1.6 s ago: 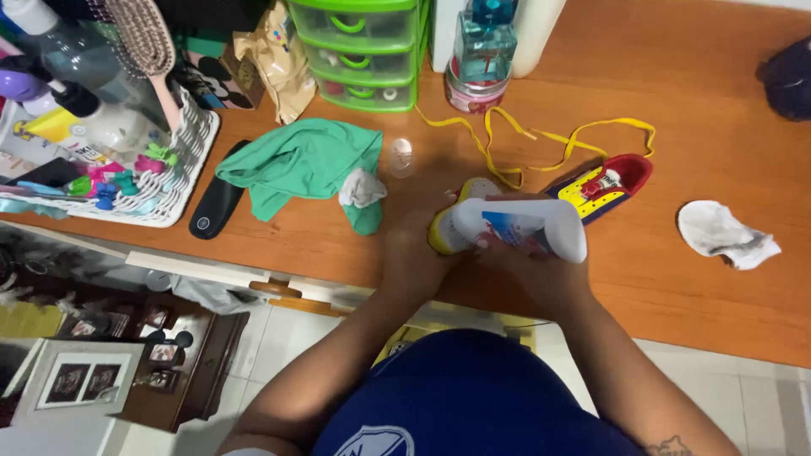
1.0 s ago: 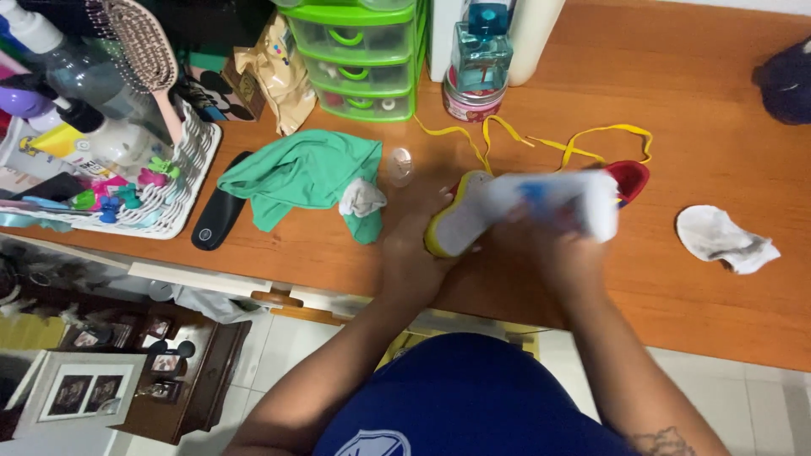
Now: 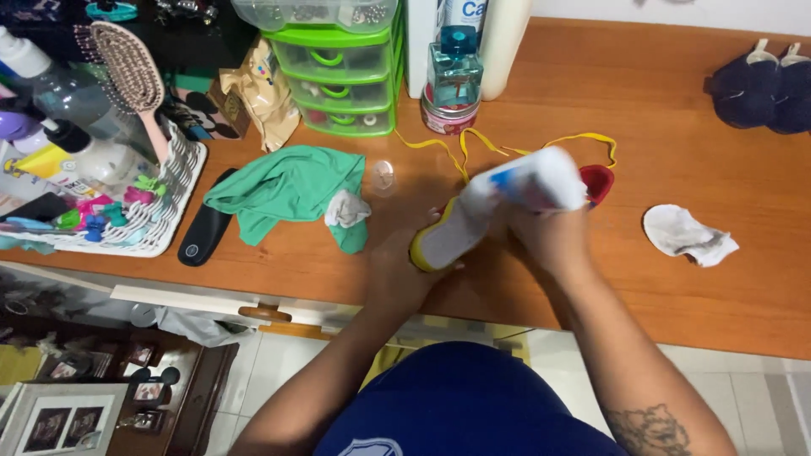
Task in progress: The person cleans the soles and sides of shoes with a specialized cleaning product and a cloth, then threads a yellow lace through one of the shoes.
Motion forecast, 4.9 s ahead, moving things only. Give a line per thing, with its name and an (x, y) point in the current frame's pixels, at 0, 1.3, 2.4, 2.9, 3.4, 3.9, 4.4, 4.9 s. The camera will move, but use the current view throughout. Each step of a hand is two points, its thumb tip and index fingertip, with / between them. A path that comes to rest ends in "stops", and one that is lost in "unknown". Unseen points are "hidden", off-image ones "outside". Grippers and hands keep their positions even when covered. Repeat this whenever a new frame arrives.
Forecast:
white shoe cleaner bottle: (526, 185) (503, 183) (534, 212) (515, 225) (492, 244) (498, 227) (501, 250) (517, 253)
small navy, yellow and red shoe: (446, 236) (442, 238) (440, 235) (439, 252) (428, 252) (430, 249) (443, 244) (444, 218)
left hand: (461, 267)/(434, 213) (456, 268)/(432, 226) (455, 267)/(427, 217) (459, 285)/(443, 238) (457, 276)/(441, 228) (464, 279)/(444, 224) (459, 281)/(441, 230) (446, 252)/(435, 198)
right hand: (504, 205)/(517, 179) (478, 203)/(491, 184) (505, 220)/(516, 206) (487, 243)/(502, 214) (450, 265)/(460, 228) (489, 243)/(489, 204) (505, 273)/(527, 228) (513, 272)/(543, 237)

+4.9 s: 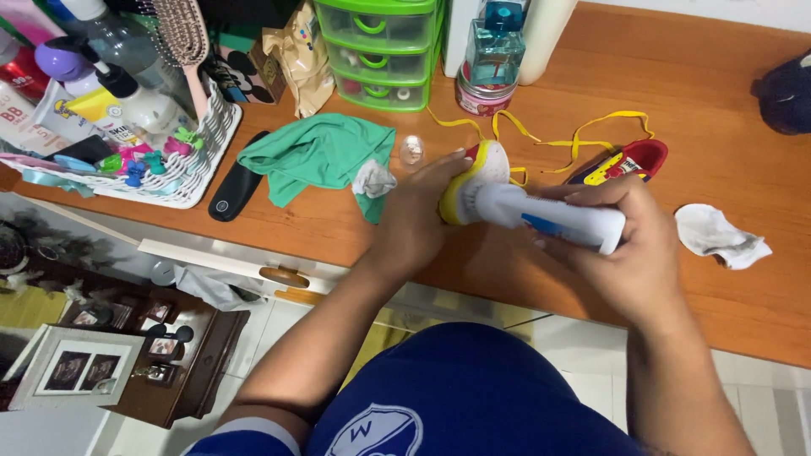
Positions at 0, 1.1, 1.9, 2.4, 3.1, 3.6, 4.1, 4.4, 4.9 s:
white shoe cleaner bottle: (547, 218) (528, 237) (505, 209) (501, 203) (562, 156) (526, 146) (554, 149) (537, 170) (528, 176)
small navy, yellow and red shoe: (474, 181) (467, 205) (465, 197) (464, 188) (468, 195) (467, 196) (470, 200) (470, 212) (467, 217)
left hand: (472, 216)/(466, 158) (460, 231)/(461, 185) (478, 233)/(458, 181) (477, 222)/(459, 171) (474, 228)/(456, 175) (475, 229)/(456, 176) (477, 233)/(458, 178) (476, 242)/(461, 188) (477, 245)/(462, 193)
right hand: (541, 238)/(578, 202) (519, 258)/(537, 223) (505, 231)/(518, 192) (495, 222)/(521, 192) (552, 156)/(590, 148) (514, 152)/(547, 134) (543, 150)/(582, 132) (526, 182)/(559, 170) (521, 187)/(551, 171)

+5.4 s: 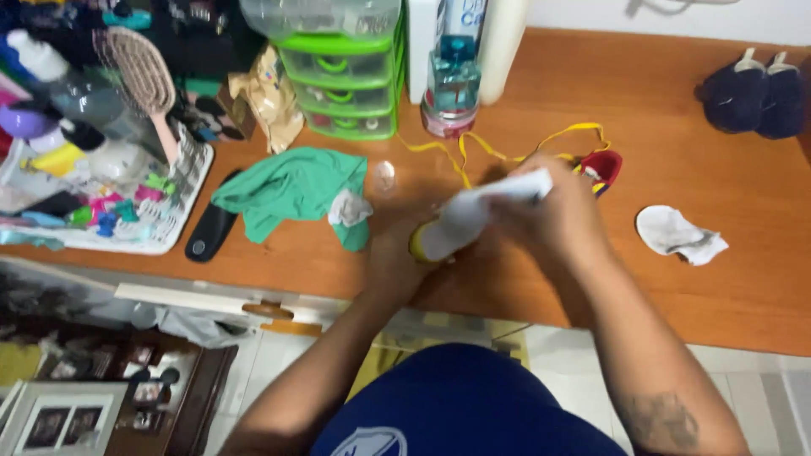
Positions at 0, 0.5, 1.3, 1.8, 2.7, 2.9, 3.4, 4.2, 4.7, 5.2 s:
white shoe cleaner bottle: (498, 198) (500, 196) (509, 214) (522, 199) (494, 217) (488, 214) (469, 250) (494, 239) (529, 209) (517, 236)
small navy, yellow and red shoe: (445, 233) (446, 227) (441, 227) (444, 223) (437, 229) (438, 228) (446, 214) (440, 213) (439, 219) (440, 211)
left hand: (451, 256)/(441, 215) (454, 259)/(437, 209) (454, 256)/(435, 205) (453, 257)/(433, 204) (448, 243)/(429, 202) (455, 245)/(432, 210) (447, 244)/(434, 206) (451, 248)/(427, 202) (451, 255)/(427, 204) (449, 244)/(426, 193)
right hand: (497, 209)/(520, 189) (492, 206)/(520, 186) (502, 220)/(530, 210) (516, 194)/(539, 187) (490, 222)/(511, 213) (483, 227)/(507, 207) (470, 265)/(492, 238) (491, 254)/(512, 230) (517, 213)/(542, 198) (522, 240)/(542, 220)

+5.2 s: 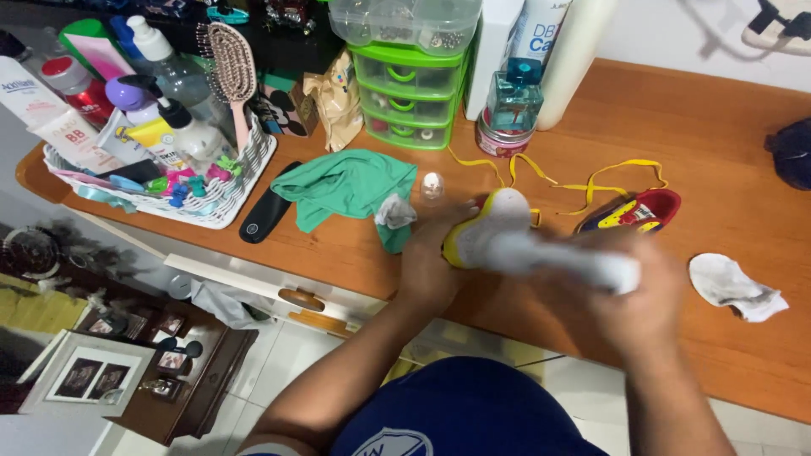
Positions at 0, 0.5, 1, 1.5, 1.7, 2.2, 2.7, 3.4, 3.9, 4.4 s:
white shoe cleaner bottle: (561, 261) (596, 229) (561, 255) (602, 223) (578, 248) (774, 221) (762, 283) (722, 284) outside outside
small navy, yellow and red shoe: (487, 227) (499, 242) (495, 233) (488, 237) (485, 232) (491, 243) (503, 253) (508, 251) (544, 244) (545, 247)
left hand: (491, 260)/(476, 207) (489, 272)/(491, 226) (489, 264)/(487, 220) (491, 269)/(476, 216) (486, 262)/(476, 213) (502, 277)/(481, 221) (514, 288)/(494, 231) (516, 286)/(498, 231) (550, 279)/(531, 226) (551, 278)/(537, 226)
right hand: (566, 265)/(589, 248) (586, 232)/(621, 221) (559, 264)/(594, 247) (596, 223)/(632, 211) (588, 250)/(614, 235) (800, 255)/(774, 229) (707, 283)/(737, 262) (666, 294)/(699, 266) (799, 311)/outside outside

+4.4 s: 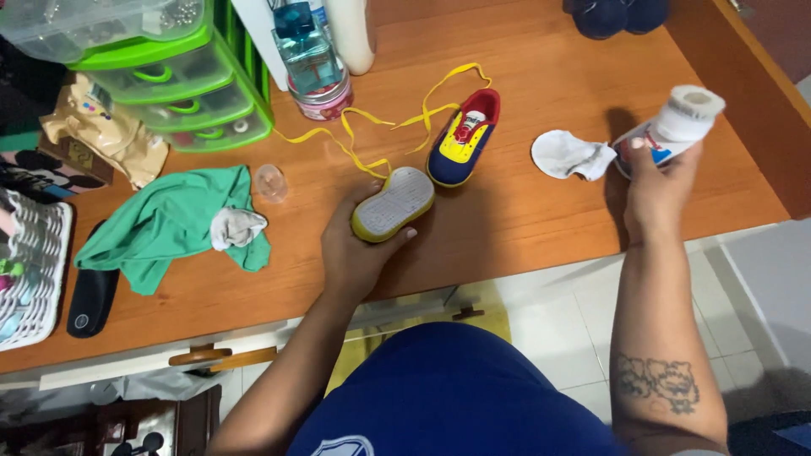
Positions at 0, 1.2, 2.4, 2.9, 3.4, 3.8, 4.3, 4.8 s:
white shoe cleaner bottle: (668, 132) (591, 187) stops
small navy, yellow and red shoe: (393, 204) (355, 222) (361, 217) (367, 210) (368, 234) (371, 226) (344, 216) (333, 224)
stained white cleaning wipe: (572, 156) (372, 194) (312, 255) (332, 245) (357, 223) (366, 189) (350, 197) (361, 197)
left hand: (411, 232)/(376, 187) (379, 243)/(337, 202) (364, 238)/(348, 210) (375, 246)/(349, 204) (382, 243)/(299, 201) (381, 248)/(353, 204) (360, 233)/(328, 201) (362, 247)/(318, 205)
right hand: (636, 143)/(681, 118) (390, 213)/(363, 190) (360, 268)/(321, 247) (364, 250)/(335, 239) (383, 231)/(353, 220) (391, 200)/(369, 175) (388, 239)/(356, 213) (376, 247)/(356, 211)

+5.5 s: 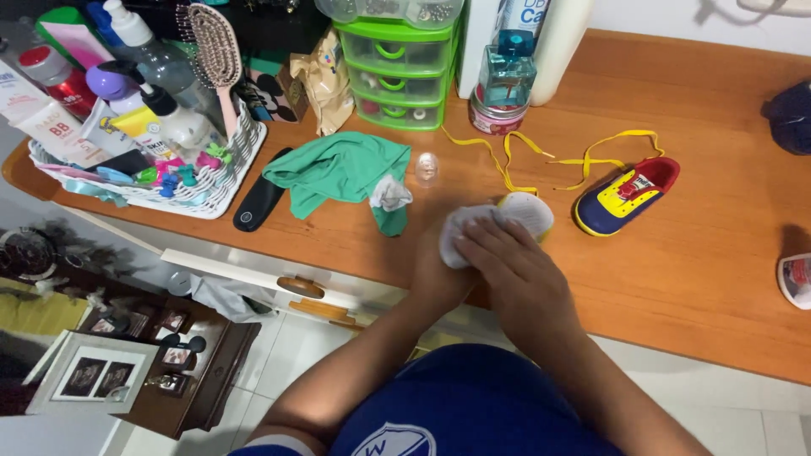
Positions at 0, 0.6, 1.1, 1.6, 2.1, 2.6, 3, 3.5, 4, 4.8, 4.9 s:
small navy, yellow and red shoe: (517, 218) (518, 238) (488, 235) (513, 229) (491, 236) (507, 225) (525, 243) (509, 220) (470, 206) (471, 219) (474, 221)
stained white cleaning wipe: (468, 233) (503, 242) (511, 231) (490, 227) (508, 215) (521, 231) (551, 196) (573, 225) (519, 241) (505, 242) (508, 242)
left hand: (494, 248)/(490, 219) (509, 274)/(498, 230) (506, 270)/(489, 217) (497, 245)/(495, 225) (502, 256)/(489, 206) (508, 255)/(495, 202) (524, 276)/(520, 226) (492, 249)/(505, 209) (459, 204)/(503, 205) (444, 212)/(485, 202) (447, 214)/(486, 200)
right hand: (491, 269)/(465, 239) (507, 280)/(493, 253) (513, 264)/(500, 235) (487, 253)/(479, 228) (507, 247)/(497, 223) (517, 266)/(506, 255) (563, 213)/(548, 195) (571, 247)/(589, 227) (502, 275)/(496, 246) (502, 256)/(507, 245) (505, 255)/(510, 243)

